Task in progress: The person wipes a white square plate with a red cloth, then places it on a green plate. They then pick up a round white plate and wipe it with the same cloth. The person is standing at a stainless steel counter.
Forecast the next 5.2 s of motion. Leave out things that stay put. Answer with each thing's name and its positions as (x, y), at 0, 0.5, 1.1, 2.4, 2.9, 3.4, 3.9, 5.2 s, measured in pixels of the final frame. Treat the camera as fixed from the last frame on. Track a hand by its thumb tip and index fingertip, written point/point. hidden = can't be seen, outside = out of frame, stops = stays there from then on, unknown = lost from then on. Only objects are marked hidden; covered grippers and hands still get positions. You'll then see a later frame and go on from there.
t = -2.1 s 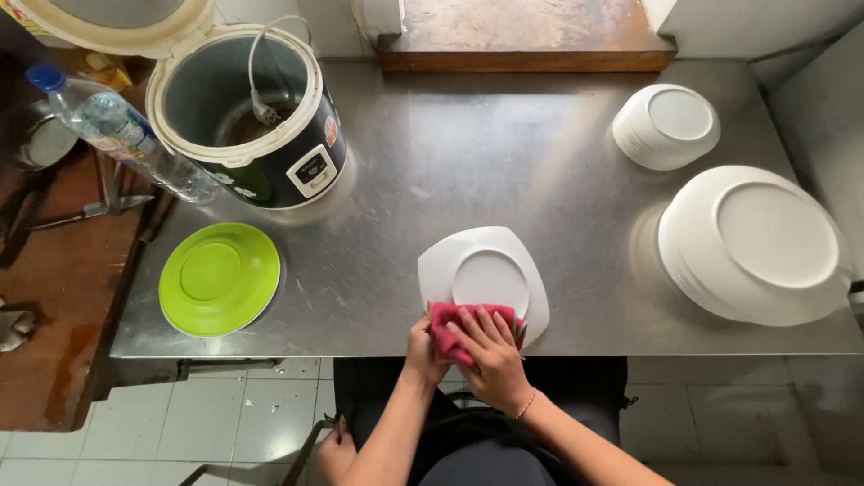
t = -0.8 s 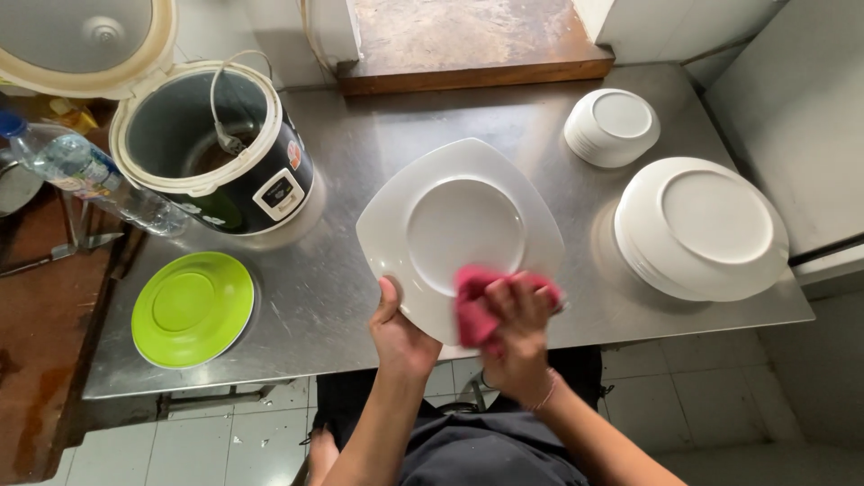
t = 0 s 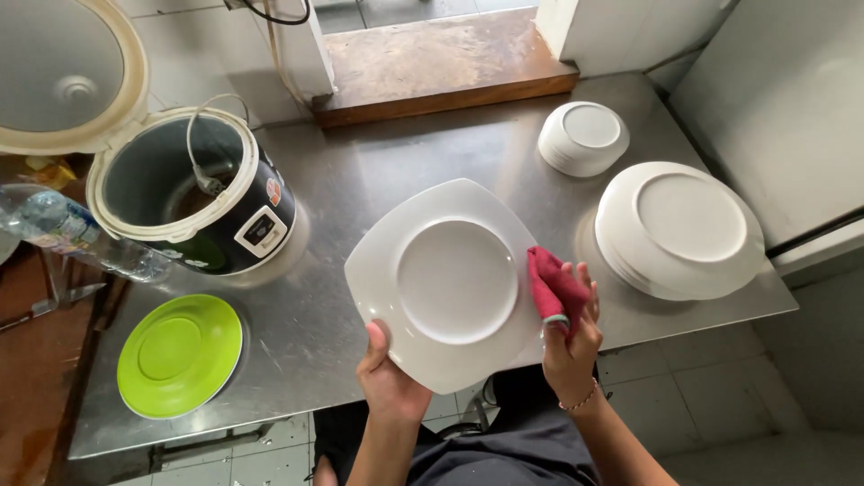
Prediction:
white square plate: (452, 283) (448, 290) (452, 287) (461, 316) (458, 319) (464, 328) (448, 322) (454, 338)
red cloth: (555, 289) (535, 296) (483, 337) (459, 286) (442, 315) (432, 320) (454, 299) (481, 276)
left hand: (370, 322)/(405, 281) (370, 325)/(403, 295) (378, 317)/(410, 292) (414, 337)/(437, 340) (413, 341)/(436, 343) (418, 349)/(438, 355) (410, 340)/(427, 355) (415, 351)/(426, 372)
right hand: (554, 314)/(562, 277) (531, 315)/(537, 286) (471, 363)/(462, 333) (459, 316)/(441, 290) (439, 344)/(420, 318) (432, 351)/(410, 326) (449, 341)/(439, 304) (489, 292)/(484, 285)

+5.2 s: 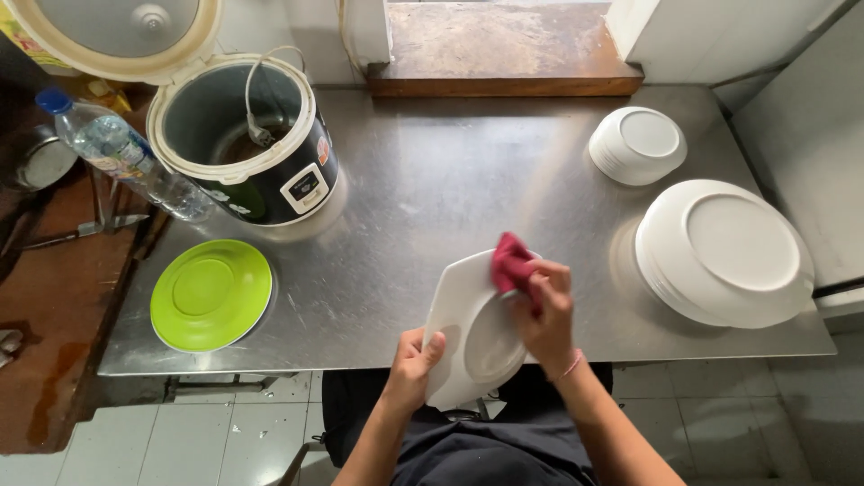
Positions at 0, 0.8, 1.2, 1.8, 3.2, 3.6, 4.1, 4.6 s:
white square plate: (481, 328) (480, 317) (462, 313) (477, 331) (473, 331) (466, 315) (476, 324) (474, 334)
red cloth: (516, 270) (489, 274) (530, 282) (531, 277) (513, 297) (504, 297) (528, 297) (509, 313)
left hand: (441, 336)/(447, 358) (432, 323)/(449, 339) (407, 325)/(435, 325) (431, 340)/(447, 352) (415, 337)/(435, 335) (402, 322)/(428, 313) (415, 327)/(428, 328) (419, 333)/(433, 327)
right hand: (522, 288)/(519, 280) (491, 303)/(484, 276) (532, 286)/(523, 269) (530, 281)/(531, 257) (519, 319)/(520, 311) (513, 326)/(513, 317) (534, 326)/(533, 311) (510, 340)/(509, 323)

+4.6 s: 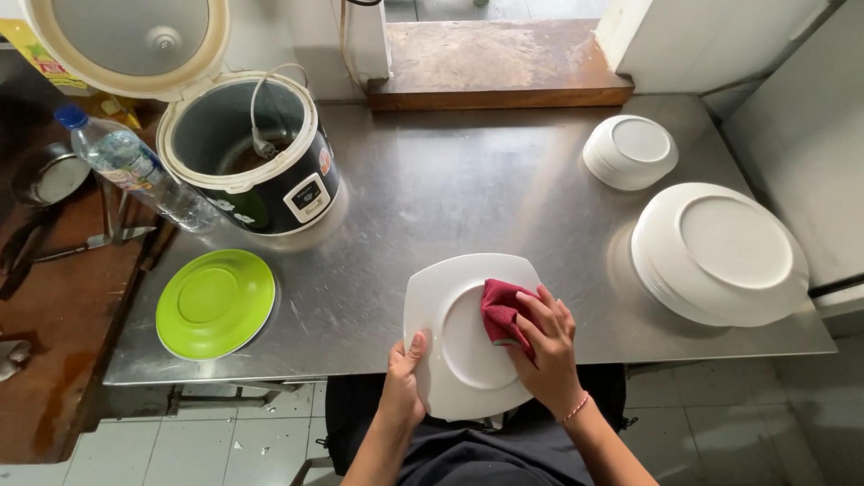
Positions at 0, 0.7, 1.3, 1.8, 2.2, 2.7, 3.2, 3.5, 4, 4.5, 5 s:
red cloth: (509, 313) (495, 347) (504, 320) (509, 314) (499, 333) (499, 314) (506, 300) (475, 368) (481, 354) (493, 337) (504, 318)
right hand: (511, 339)/(509, 322) (494, 369)/(482, 345) (508, 344)/(504, 321) (514, 337)/(508, 315) (497, 355)/(484, 329) (504, 336)/(500, 311) (507, 327)/(509, 297) (464, 399)/(453, 372) (479, 379)/(465, 353) (480, 365)/(479, 333) (503, 342)/(496, 316)

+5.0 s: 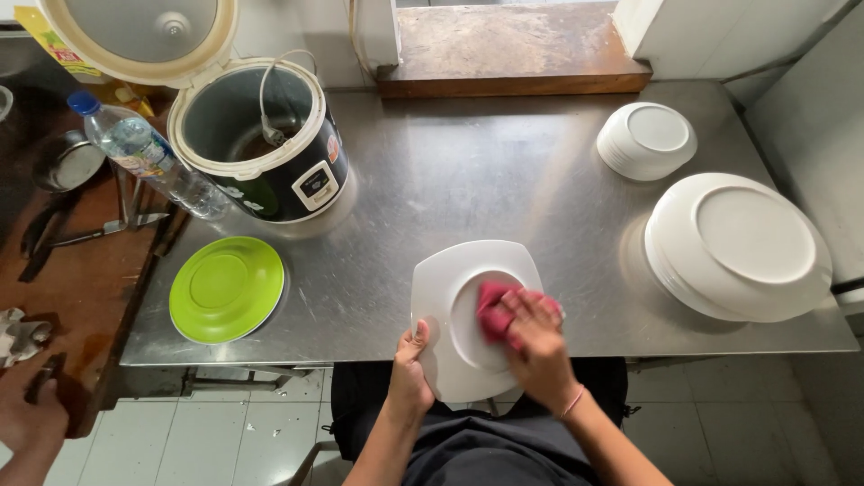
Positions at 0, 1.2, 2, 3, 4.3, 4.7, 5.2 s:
white square plate: (479, 320) (484, 315) (483, 313) (487, 314) (480, 308) (482, 275) (474, 212)
red cloth: (509, 312) (487, 331) (514, 288) (486, 337) (500, 300) (513, 257) (499, 233)
left hand: (423, 320)/(440, 318) (430, 307)/(440, 323) (428, 307)/(436, 327) (438, 308)/(449, 325) (427, 300)/(439, 314) (429, 268)/(441, 279) (415, 218)/(435, 226)
right hand: (508, 336)/(501, 309) (473, 363)/(463, 338) (505, 317)/(506, 297) (470, 369)/(459, 336) (486, 326)/(479, 295) (499, 287)/(496, 250) (489, 261)/(482, 223)

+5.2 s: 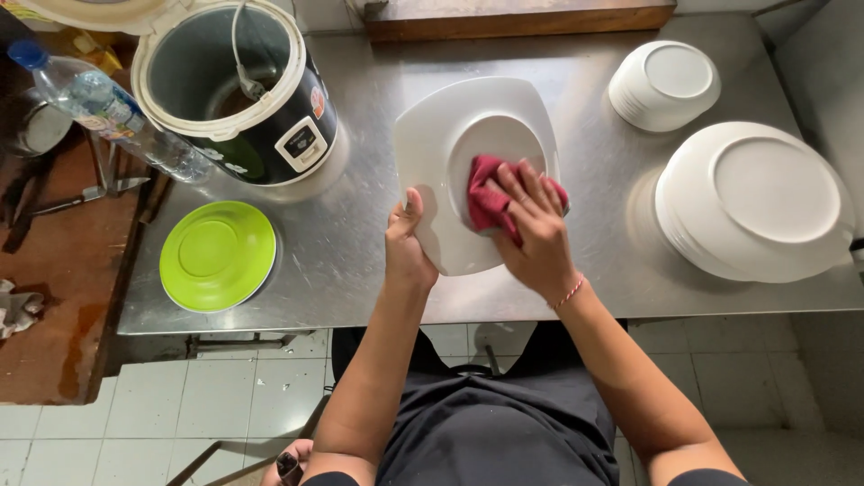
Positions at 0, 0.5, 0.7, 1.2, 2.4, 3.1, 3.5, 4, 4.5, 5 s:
white square plate: (478, 174) (478, 191) (482, 200) (459, 213) (486, 237) (496, 259) (486, 224) (447, 205) (486, 258) (450, 224)
red cloth: (505, 197) (515, 168) (492, 202) (489, 224) (506, 198) (474, 221) (525, 234) (454, 301) (481, 181) (475, 287)
left hand: (413, 181)/(436, 190) (417, 192)/(438, 202) (426, 206)/(446, 208) (396, 218)/(418, 217) (438, 227)/(447, 242) (447, 253)/(458, 268) (478, 271)/(479, 293) (403, 243)/(427, 238) (425, 253)/(450, 268) (390, 243)/(419, 233)
right hand: (493, 227)/(487, 186) (507, 197)/(513, 161) (464, 229)/(473, 191) (469, 248)/(464, 218) (487, 219)/(486, 193) (452, 252)/(443, 230) (531, 221)/(516, 225) (447, 332)/(440, 298) (483, 203)/(485, 179) (463, 313)/(461, 281)

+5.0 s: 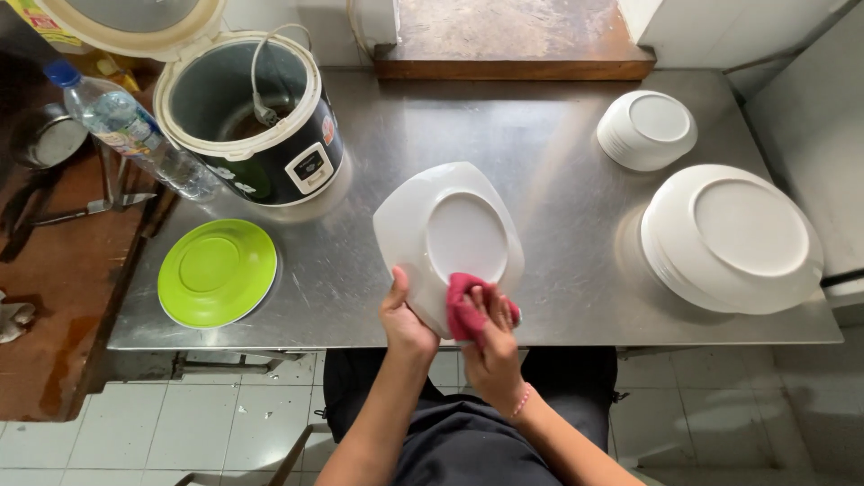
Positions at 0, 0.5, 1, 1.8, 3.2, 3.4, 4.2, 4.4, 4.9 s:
white square plate: (451, 246) (474, 273) (450, 245) (444, 253) (489, 286) (463, 261) (465, 262) (465, 236) (487, 243)
red cloth: (475, 306) (496, 207) (472, 306) (479, 301) (466, 271) (461, 307) (479, 273) (497, 288) (516, 332)
left hand: (393, 262)/(420, 254) (426, 282)/(453, 292) (401, 275)/(429, 264) (387, 267)/(416, 262) (419, 260)/(460, 266) (388, 252)/(425, 247) (458, 277)/(454, 289) (465, 288)/(466, 287) (463, 306)/(501, 292)
right hand: (463, 333)/(461, 300) (497, 231)/(499, 191) (459, 335)/(462, 300) (473, 331)/(475, 293) (437, 296)/(442, 286) (442, 339)/(440, 325) (477, 301)/(461, 274) (516, 261)/(499, 258) (537, 249)/(530, 254)

